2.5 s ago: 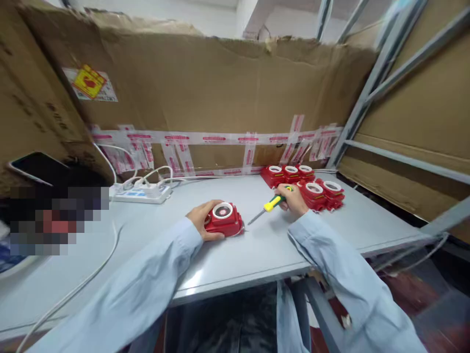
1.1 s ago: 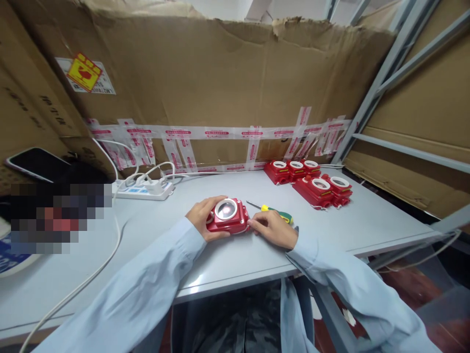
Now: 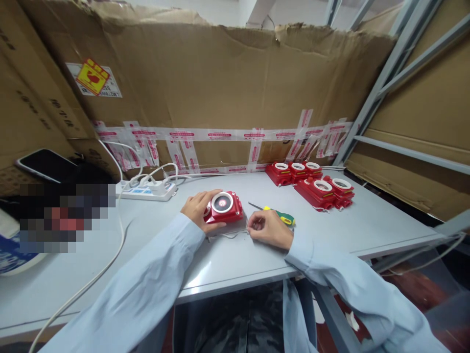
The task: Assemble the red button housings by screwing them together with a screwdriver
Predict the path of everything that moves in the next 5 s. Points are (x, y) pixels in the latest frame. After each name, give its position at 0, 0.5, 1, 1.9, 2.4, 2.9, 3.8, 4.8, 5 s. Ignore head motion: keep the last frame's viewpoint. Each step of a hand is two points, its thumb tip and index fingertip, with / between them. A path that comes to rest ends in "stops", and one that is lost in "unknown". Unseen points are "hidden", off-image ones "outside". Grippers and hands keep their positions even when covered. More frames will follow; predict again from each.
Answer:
red button housing with white ring: (223, 209) (225, 212) (227, 222) (227, 222) (227, 222) (227, 222) (226, 224) (233, 223) (233, 221)
green and yellow screwdriver: (272, 213) (272, 213) (272, 213) (272, 213) (272, 213) (272, 213) (268, 202) (259, 200) (258, 201)
small metal hammer with white string: (230, 233) (228, 248) (237, 254) stops
left hand: (225, 223)/(221, 194) (227, 227)/(224, 197) (221, 231)/(220, 212) (214, 296)/(209, 276) unknown
right hand: (250, 230)/(250, 230) (245, 251)/(242, 248) (290, 267)/(284, 265) (320, 259)/(309, 245) (323, 262)/(309, 249) (313, 267)/(306, 254) (271, 206)/(274, 196) (254, 176)/(260, 176) (255, 182)/(260, 181)

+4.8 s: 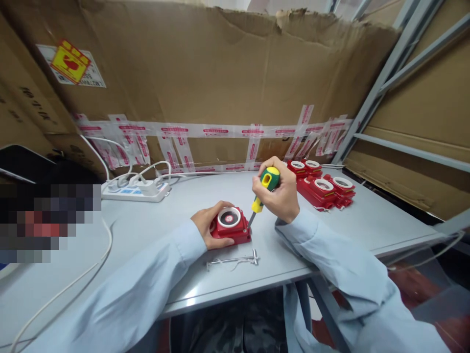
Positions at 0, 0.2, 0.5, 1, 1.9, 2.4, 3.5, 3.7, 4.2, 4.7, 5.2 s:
green and yellow screwdriver: (259, 201) (258, 203) (260, 202) (266, 197) (259, 202) (261, 203) (253, 203) (250, 201) (252, 200) (249, 204) (249, 203)
left hand: (233, 240)/(233, 209) (236, 239)/(236, 207) (236, 237)/(235, 207) (161, 79)/(171, 78) (231, 239)/(230, 209) stops
right hand: (254, 175)/(260, 175) (255, 181)/(260, 181) (258, 179)/(263, 178) (263, 175)/(270, 176) (254, 183)/(260, 182) (257, 182)/(263, 182) (242, 183)/(252, 184) (232, 179)/(251, 181) (230, 176)/(263, 186) (234, 194)/(258, 195) (239, 195)/(238, 189)

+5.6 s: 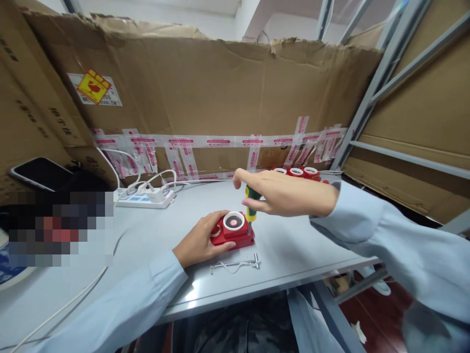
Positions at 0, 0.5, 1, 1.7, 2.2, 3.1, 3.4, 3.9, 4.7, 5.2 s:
green and yellow screwdriver: (251, 208) (252, 206) (253, 207) (253, 205) (253, 205) (255, 202) (254, 203) (256, 203) (257, 202) (258, 199)
left hand: (235, 243)/(234, 214) (234, 243)/(234, 215) (234, 243)/(235, 215) (234, 243)/(235, 215) (234, 243)/(234, 215) (234, 242)/(233, 213) (234, 242)/(232, 214) (234, 242)/(231, 214) (245, 238)/(248, 219) (251, 230)/(247, 229)
right hand: (245, 202)/(237, 192) (244, 202)/(236, 187) (248, 202)/(236, 184) (255, 203)/(243, 182) (247, 201)/(248, 183) (248, 193)/(261, 171) (253, 191)/(252, 169) (244, 200)/(252, 179) (256, 207)/(253, 170) (254, 201)/(256, 172)

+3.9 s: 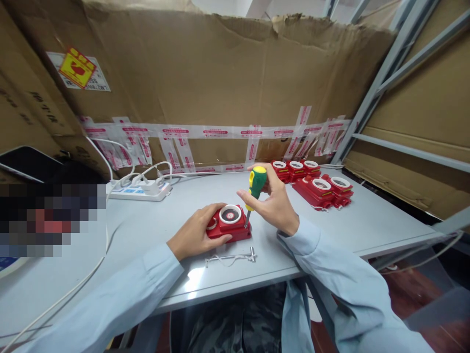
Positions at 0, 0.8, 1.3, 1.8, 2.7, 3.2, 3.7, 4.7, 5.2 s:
green and yellow screwdriver: (253, 197) (254, 196) (255, 193) (269, 181) (257, 188) (256, 188) (252, 185) (245, 182) (245, 182)
small metal hammer with white string: (232, 258) (232, 258) (232, 258) (232, 258) (232, 258) (245, 264) (233, 264) stops
left hand: (230, 236)/(228, 208) (241, 232)/(245, 213) (248, 224)/(244, 223) (251, 221)/(244, 219) (241, 253)/(244, 258) (242, 266)/(248, 267) (232, 229)/(232, 204) (233, 237)/(236, 211) (234, 237)/(237, 212)
right hand: (240, 194)/(249, 172) (253, 201)/(250, 162) (250, 194)/(253, 164) (263, 172)/(275, 153) (250, 188)/(250, 169) (249, 189)/(249, 170) (247, 180)/(259, 163) (233, 170)/(245, 161) (235, 170)/(244, 168)

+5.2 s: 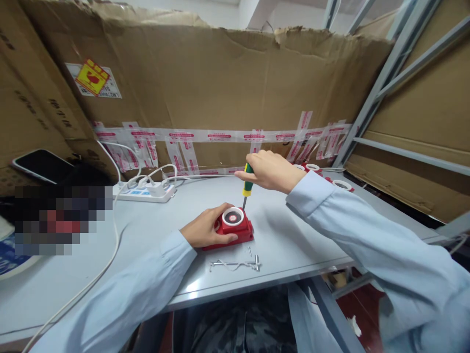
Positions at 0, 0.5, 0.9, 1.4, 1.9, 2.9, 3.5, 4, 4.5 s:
green and yellow screwdriver: (248, 184) (244, 184) (245, 184) (246, 187) (247, 184) (248, 184) (245, 183) (269, 202) (269, 213)
right hand: (238, 173)/(247, 171) (235, 172)/(242, 170) (240, 175)/(239, 168) (243, 182)/(239, 173) (247, 176)/(239, 162) (245, 183)/(238, 161) (244, 180)/(238, 162) (245, 187)/(244, 189) (244, 212)/(240, 210)

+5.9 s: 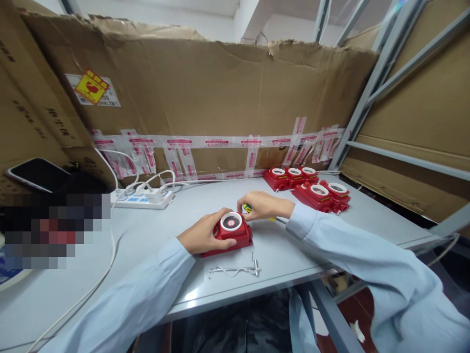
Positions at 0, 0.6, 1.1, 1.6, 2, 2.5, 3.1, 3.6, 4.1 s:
green and yellow screwdriver: (267, 216) (279, 228) (280, 254) (270, 263) (278, 271) (281, 270) (272, 270) (284, 273) (280, 247)
small metal hammer with white string: (236, 270) (236, 270) (236, 270) (236, 270) (235, 283) (233, 279) (233, 279) (236, 277) (237, 276)
left hand: (236, 242)/(238, 218) (236, 242)/(238, 218) (236, 242)/(238, 218) (235, 242)/(239, 218) (236, 243)/(238, 217) (236, 242)/(238, 217) (236, 242)/(239, 217) (236, 243)/(238, 217) (236, 240)/(232, 209)
right hand: (244, 218)/(239, 215) (253, 231)/(248, 231) (257, 250)/(253, 249) (247, 264)/(248, 262) (257, 270)/(256, 270) (252, 264)/(253, 256) (248, 261)/(250, 263) (258, 270)/(255, 263) (251, 232)/(254, 235)

